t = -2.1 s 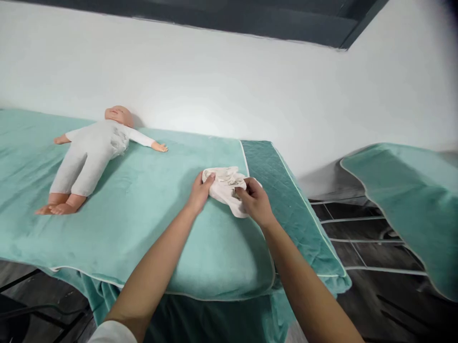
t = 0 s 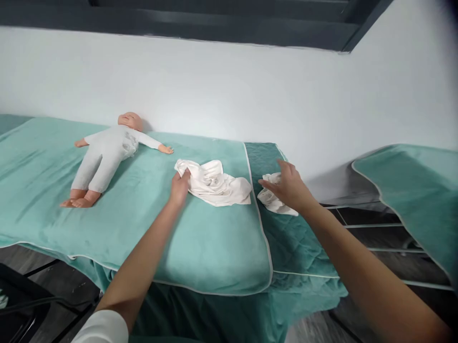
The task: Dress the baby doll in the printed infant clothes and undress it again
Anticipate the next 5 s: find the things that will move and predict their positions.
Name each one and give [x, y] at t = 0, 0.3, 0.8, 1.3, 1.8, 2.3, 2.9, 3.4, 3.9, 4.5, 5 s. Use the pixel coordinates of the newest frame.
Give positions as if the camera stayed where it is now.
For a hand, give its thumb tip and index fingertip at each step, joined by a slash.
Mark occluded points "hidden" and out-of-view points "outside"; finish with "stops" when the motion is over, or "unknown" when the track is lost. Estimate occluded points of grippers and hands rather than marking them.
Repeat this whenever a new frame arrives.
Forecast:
white printed infant shirt: [214, 185] [194, 189] [204, 177] [200, 188] [197, 190] [191, 200] [194, 189] [197, 179] stops
left hand: [192, 167]/[191, 169] [213, 161]/[195, 169] [157, 159]/[164, 152] [165, 174]/[164, 167] [142, 170]/[130, 170] [175, 186]/[178, 178] [182, 173]/[177, 161] [186, 163]/[180, 154] [186, 169]/[178, 162] [140, 176]/[134, 171] [129, 169]/[132, 166]
right hand: [260, 181]/[274, 160] [223, 171]/[217, 141] [228, 159]/[239, 162] [236, 161]/[226, 155] [253, 164]/[244, 163] [207, 188]/[201, 179] [202, 175]/[210, 162] [205, 165]/[211, 156] [204, 169]/[209, 161] [199, 201]/[202, 187] [172, 173]/[173, 165]

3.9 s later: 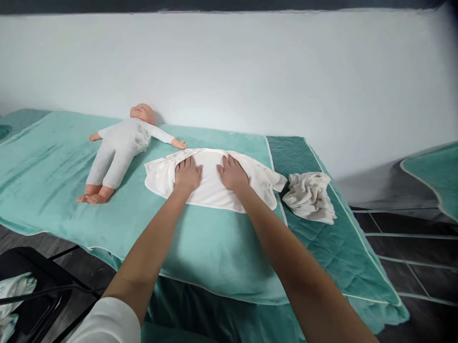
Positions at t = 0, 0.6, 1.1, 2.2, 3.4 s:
left hand: [200, 166]/[192, 157] [152, 172]/[146, 166] [141, 164]/[144, 161] [185, 188]/[180, 196] [178, 180]/[175, 188]
right hand: [219, 166]/[225, 157] [215, 201]/[217, 186] [185, 169]/[186, 161] [183, 174]/[185, 161] [238, 172]/[240, 162]

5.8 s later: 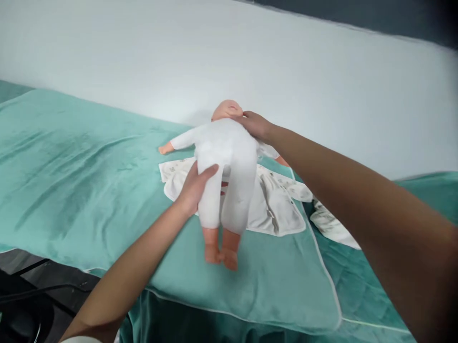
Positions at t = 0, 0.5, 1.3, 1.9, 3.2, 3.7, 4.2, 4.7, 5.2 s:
baby doll with white cloth body: [228, 152] [237, 169] [242, 180] [256, 186] [254, 178] [252, 174] [241, 174] [243, 176] [237, 174]
white printed infant shirt: [260, 195] [260, 195] [203, 193] [209, 192] [213, 190] [210, 188] [216, 171] [238, 167] [222, 174]
right hand: [232, 116]/[237, 116] [245, 139]/[248, 131] [202, 155]/[206, 147] [210, 164]/[214, 162] [277, 166]/[274, 163] [273, 169]/[271, 158] [261, 173]/[260, 159] [260, 174]/[260, 162] [260, 175]/[259, 165]

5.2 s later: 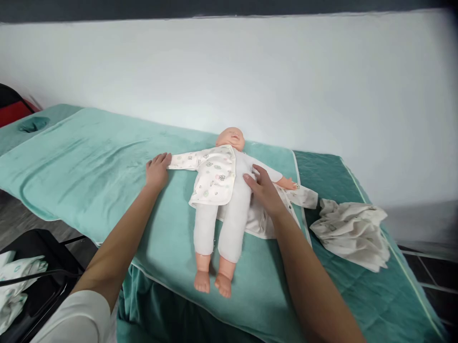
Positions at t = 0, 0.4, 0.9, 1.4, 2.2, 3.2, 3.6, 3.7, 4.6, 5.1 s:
baby doll with white cloth body: [225, 173] [223, 174] [223, 174] [223, 174] [224, 172] [216, 170] [217, 171] [217, 171] [222, 174] [222, 174]
white printed infant shirt: [216, 174] [216, 174] [219, 177] [220, 177] [235, 186] [248, 187] [256, 187] [254, 187] [224, 178] [227, 178]
left hand: [164, 166]/[171, 154] [168, 173]/[174, 161] [207, 204]/[200, 201] [206, 211]/[213, 208] [267, 171]/[265, 165] [255, 165]/[262, 163] [258, 168]/[263, 160] [262, 166]/[265, 161] [195, 172]/[197, 170] [192, 209]/[196, 203]
right hand: [245, 175]/[252, 166] [237, 150]/[239, 147] [236, 150]/[233, 147] [240, 153]/[238, 149] [299, 174]/[297, 172] unknown

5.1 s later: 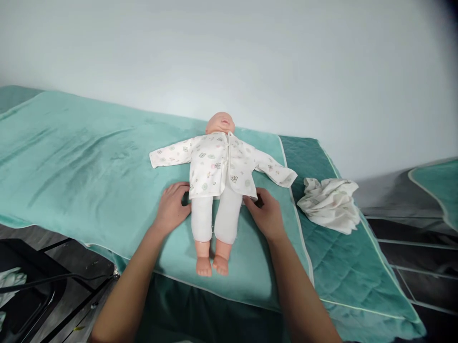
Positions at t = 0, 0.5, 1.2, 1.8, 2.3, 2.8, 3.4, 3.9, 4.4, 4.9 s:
left hand: [189, 199]/[193, 192] [184, 197]/[187, 199] [177, 195]/[183, 189] [178, 193]/[185, 191] [180, 168]/[177, 156] [172, 170]/[161, 156] [171, 166]/[168, 156] [199, 158]/[197, 158] [192, 170]/[192, 167] [195, 196]/[195, 179]
right hand: [243, 197]/[246, 194] [249, 202]/[251, 195] [240, 186]/[234, 169] [242, 185]/[233, 180] [227, 136]/[229, 139] [221, 142]/[220, 139] [258, 187]/[255, 181] [246, 166]/[244, 163] [247, 191]/[252, 179] [249, 200]/[249, 189]

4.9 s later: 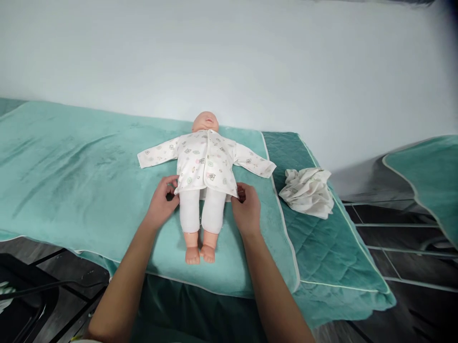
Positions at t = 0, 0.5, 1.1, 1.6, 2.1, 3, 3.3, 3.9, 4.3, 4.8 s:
white printed infant shirt: [205, 162] [205, 159] [204, 160] [204, 157] [205, 157] [206, 150] [205, 150] [205, 150] [205, 154] [204, 154]
left hand: [181, 194]/[180, 178] [195, 189]/[197, 170] [161, 172]/[151, 162] [178, 171]/[177, 166] [178, 174]/[177, 167] [192, 161]/[184, 150] unknown
right hand: [233, 194]/[233, 184] [220, 182]/[216, 177] [237, 173]/[249, 161] [230, 174]/[229, 174] [235, 181]/[236, 172] [224, 160]/[226, 150] unknown

